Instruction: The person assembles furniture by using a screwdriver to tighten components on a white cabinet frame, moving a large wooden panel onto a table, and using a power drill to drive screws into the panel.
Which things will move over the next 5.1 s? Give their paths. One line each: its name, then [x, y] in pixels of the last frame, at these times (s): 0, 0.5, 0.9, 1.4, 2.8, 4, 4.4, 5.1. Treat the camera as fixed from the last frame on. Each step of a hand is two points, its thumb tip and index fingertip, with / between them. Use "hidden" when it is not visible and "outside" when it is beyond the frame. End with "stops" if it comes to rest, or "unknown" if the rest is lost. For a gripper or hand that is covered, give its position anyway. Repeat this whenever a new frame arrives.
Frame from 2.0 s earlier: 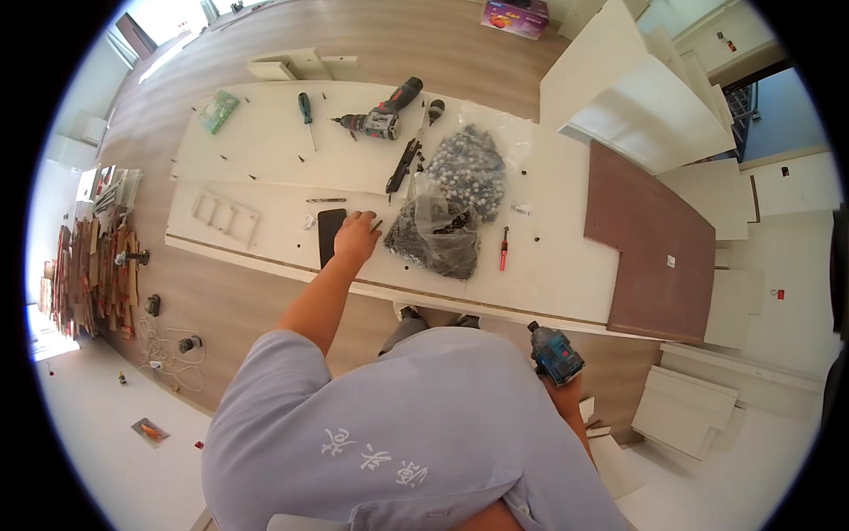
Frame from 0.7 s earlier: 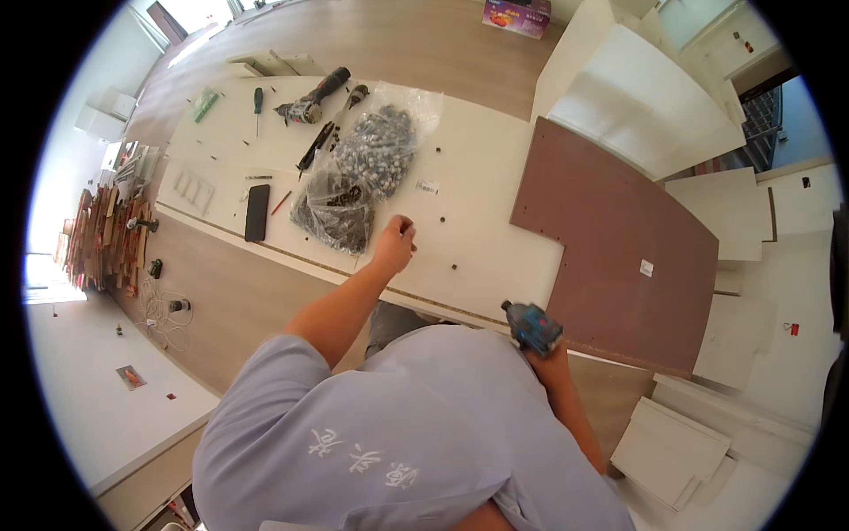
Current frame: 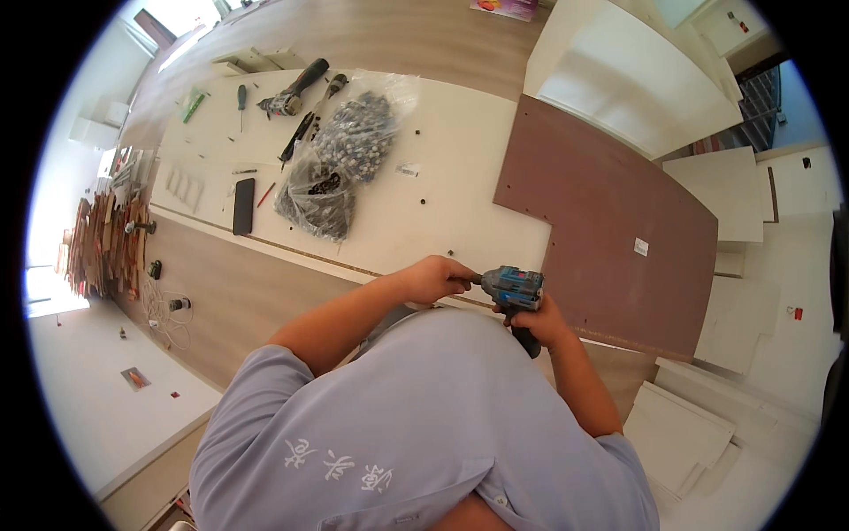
blue cordless impact driver: [515, 289] [535, 298] [538, 298] [529, 288] [476, 357] [482, 351] [488, 338] [540, 292]
red socket driver bit: [468, 279] [488, 281] [491, 286] [486, 274] [457, 288] [462, 284] [462, 273] [487, 238]
handful of connector screws: hidden hidden hidden hidden hidden [374, 97] [361, 91] [424, 183]
left hand: [459, 291]/[473, 279] [484, 293]/[488, 285] [488, 298]/[498, 283] [476, 277]/[486, 267] [380, 112]/[383, 116] [377, 104]/[381, 100] [362, 93]/[360, 88] [412, 150]/[418, 171]
right hand: [514, 319]/[505, 290] [531, 327]/[521, 299] [538, 330]/[521, 298] [520, 318]/[508, 292] [442, 363]/[461, 345] [449, 359]/[469, 339] [459, 349]/[469, 332] [515, 311]/[522, 285]

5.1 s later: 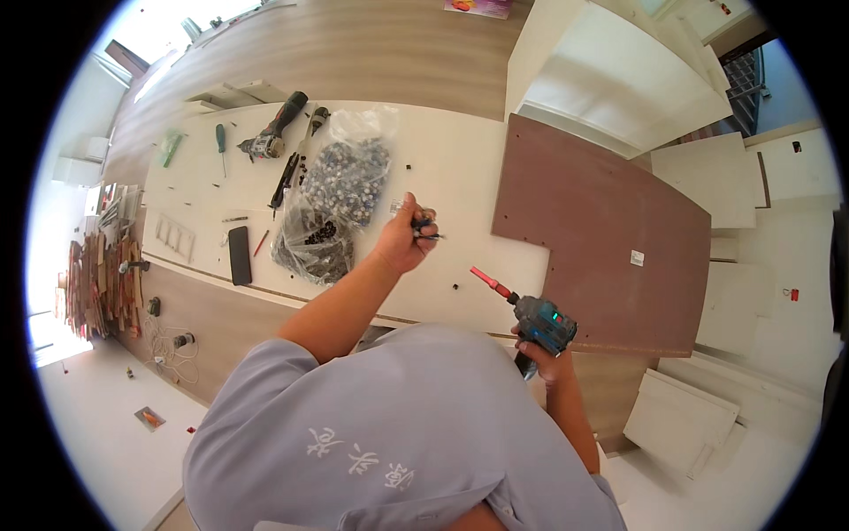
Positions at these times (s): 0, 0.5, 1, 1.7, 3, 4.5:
blue cordless impact driver: [544, 325] [572, 313] [577, 264] [560, 232] [590, 297] [571, 240]
red socket driver bit: [491, 281] [514, 291] [533, 242] [530, 237] [534, 283] [546, 241]
handful of connector screws: [423, 227] [490, 273] [473, 281] [475, 302] [499, 280] [482, 296]
left hand: [407, 194]/[415, 215] [482, 241]/[486, 262] [467, 259]/[477, 272] [473, 287]/[481, 278] [502, 260]/[511, 264] [493, 279]/[493, 281]
right hand: [521, 346]/[526, 319] [558, 339]/[554, 314] [567, 289]/[564, 269] [573, 251]/[575, 241] [585, 324]/[581, 297] [589, 255]/[591, 248]

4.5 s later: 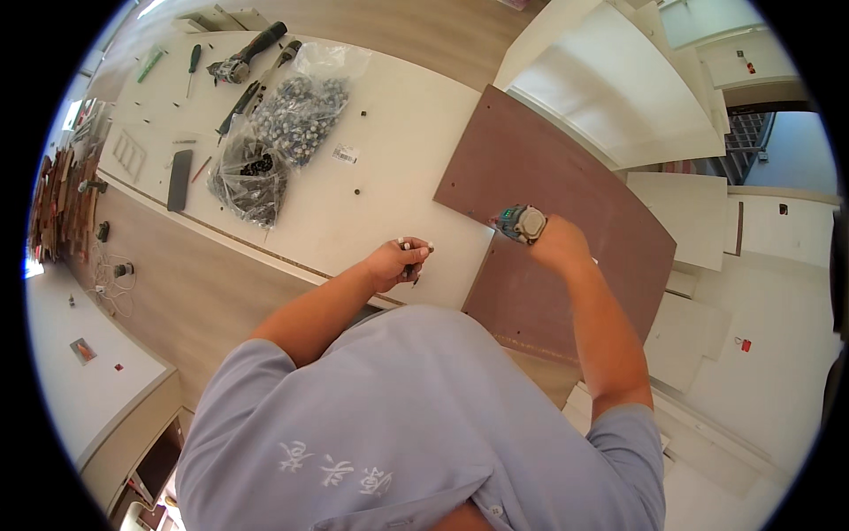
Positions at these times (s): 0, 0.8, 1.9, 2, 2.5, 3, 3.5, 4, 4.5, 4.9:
blue cordless impact driver: [521, 224] [540, 273] [549, 290] [549, 288] [529, 259] [545, 261] [524, 338] [519, 346] [507, 354] [499, 340]
red socket driver bit: [494, 219] [481, 249] [508, 260] [508, 259] [499, 251] [504, 252] [478, 297] [487, 300] [477, 322] [474, 316]
handful of connector screws: [411, 265] [418, 256] [464, 266] [460, 265] [426, 274] [424, 279] [439, 278] [455, 300] [401, 291] [379, 287]
left hand: [427, 249]/[427, 251] [427, 238]/[429, 239] [473, 256]/[478, 258] [470, 254]/[475, 257] [440, 256]/[447, 262] [444, 262]/[445, 266] [451, 258]/[453, 264] [472, 279]/[475, 289] [411, 282]/[418, 285] [396, 277]/[402, 280]
right hand: [538, 245]/[542, 238] [530, 300]/[532, 280] [533, 314]/[535, 299] [534, 310]/[536, 297] [537, 280]/[545, 274] [545, 285]/[551, 276] [506, 357]/[518, 336] [499, 363]/[509, 349] [490, 372]/[500, 364] [494, 363]/[507, 354]

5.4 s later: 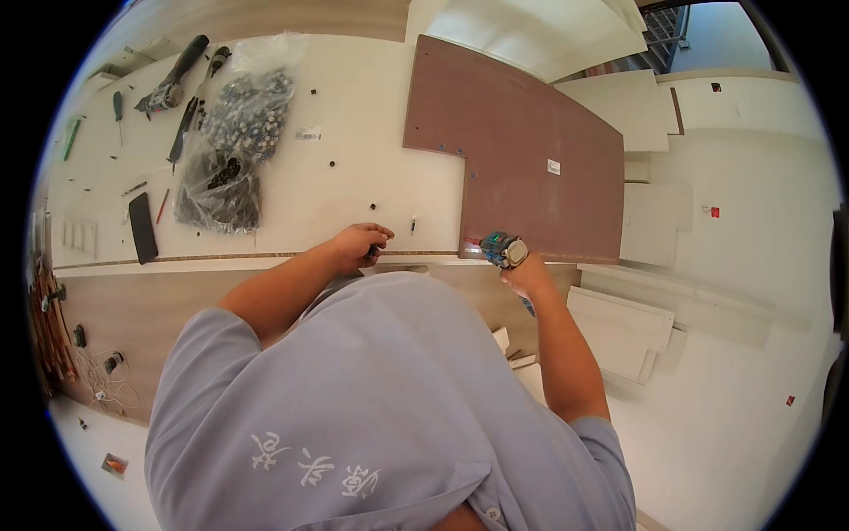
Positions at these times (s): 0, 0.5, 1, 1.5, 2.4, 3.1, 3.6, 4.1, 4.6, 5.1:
blue cordless impact driver: [504, 251] [536, 264] [563, 268] [555, 247] [546, 246] [572, 263] [572, 273] [607, 267] [609, 246] [611, 245]
red socket driver bit: [475, 242] [482, 246] [520, 250] [522, 241] [523, 243] [525, 259] [527, 266] [587, 246] stops
handful of connector screws: [373, 250] [408, 246] [485, 260] [455, 275] [470, 271] [493, 260] [453, 245] [414, 230] [378, 217] [437, 225]
left hand: [387, 235]/[391, 237] [415, 230]/[420, 235] [494, 240]/[498, 249] [461, 265]/[464, 257] [478, 256]/[478, 254] [507, 244]/[503, 247] [523, 244]/[518, 255] [422, 217]/[411, 225] [388, 220]/[375, 220] [440, 210]/[439, 215]
right hand: [505, 275]/[513, 266] [528, 288]/[527, 271] [555, 289]/[553, 271] [557, 266]/[556, 257] [560, 257]/[556, 246] [571, 287]/[562, 265] [570, 296]/[558, 277] [596, 278]/[596, 271] [605, 263]/[606, 260] [609, 265]/[610, 258]

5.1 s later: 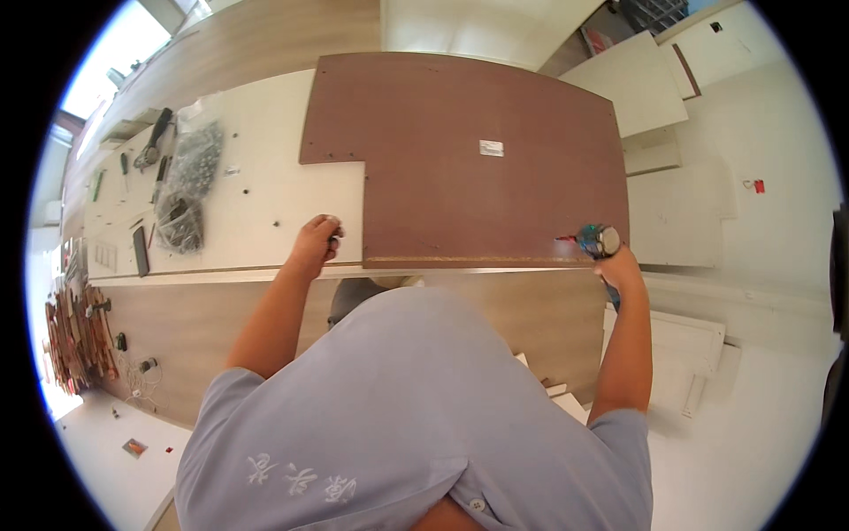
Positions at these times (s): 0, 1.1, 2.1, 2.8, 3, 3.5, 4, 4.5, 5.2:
blue cordless impact driver: [598, 242] [499, 300] [656, 267] [649, 256] [648, 258] [617, 256] [609, 252] [626, 211] [648, 127]
red socket driver bit: [566, 239] [437, 263] [636, 256] [631, 254] [633, 253] [576, 231] [567, 231] [597, 192] [625, 124]
handful of connector screws: [336, 235] [399, 262] [428, 227] [430, 221] [435, 220] [506, 223] [530, 238] [454, 215] hidden
left hand: [337, 219]/[339, 225] [412, 242]/[421, 241] [430, 206]/[431, 208] [432, 200]/[433, 201] [434, 201]/[435, 203] [509, 203]/[508, 207] [537, 213]/[537, 217] [460, 193]/[463, 203] [461, 194]/[464, 211]
right hand: [597, 270]/[601, 261] [485, 327]/[493, 299] [652, 284]/[653, 281] [654, 274]/[653, 269] [657, 274]/[657, 269] [612, 276]/[611, 260] [603, 271]/[604, 255] [617, 223]/[617, 221] [642, 139]/[643, 139]

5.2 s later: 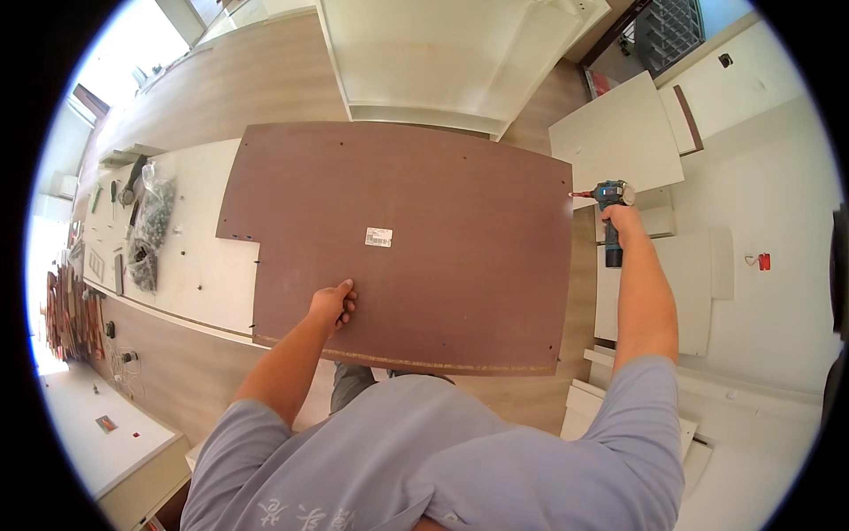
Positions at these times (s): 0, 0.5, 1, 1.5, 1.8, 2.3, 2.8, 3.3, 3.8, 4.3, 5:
blue cordless impact driver: [613, 198] [601, 184] [603, 182] [562, 248] [505, 343] [477, 355] [511, 279] [507, 145] [494, 132] [498, 138] [390, 303]
red socket driver bit: [582, 194] [578, 190] [579, 190] [516, 235] [456, 317] [423, 327] [464, 256] [473, 154] [470, 152] [471, 151] [334, 288]
handful of connector screws: hidden hidden hidden [348, 304] [351, 313] [394, 321] hidden hidden hidden hidden [316, 303]
left hand: [351, 282]/[353, 299] [351, 285]/[353, 302] [352, 283]/[354, 301] [349, 279]/[355, 296] [348, 292]/[357, 294] [393, 298]/[399, 296] [348, 273]/[352, 283] [337, 268]/[342, 285] [338, 268]/[344, 287] [335, 266]/[342, 287] [313, 287]/[323, 284]
right hand: [602, 214]/[605, 213] [602, 207]/[604, 206] [603, 206]/[606, 204] [557, 273]/[558, 261] [491, 368]/[493, 349] [465, 380]/[465, 361] [494, 297]/[498, 287] [507, 170]/[510, 167] [505, 157]/[508, 155] [501, 162]/[507, 160] [381, 330]/[383, 309]

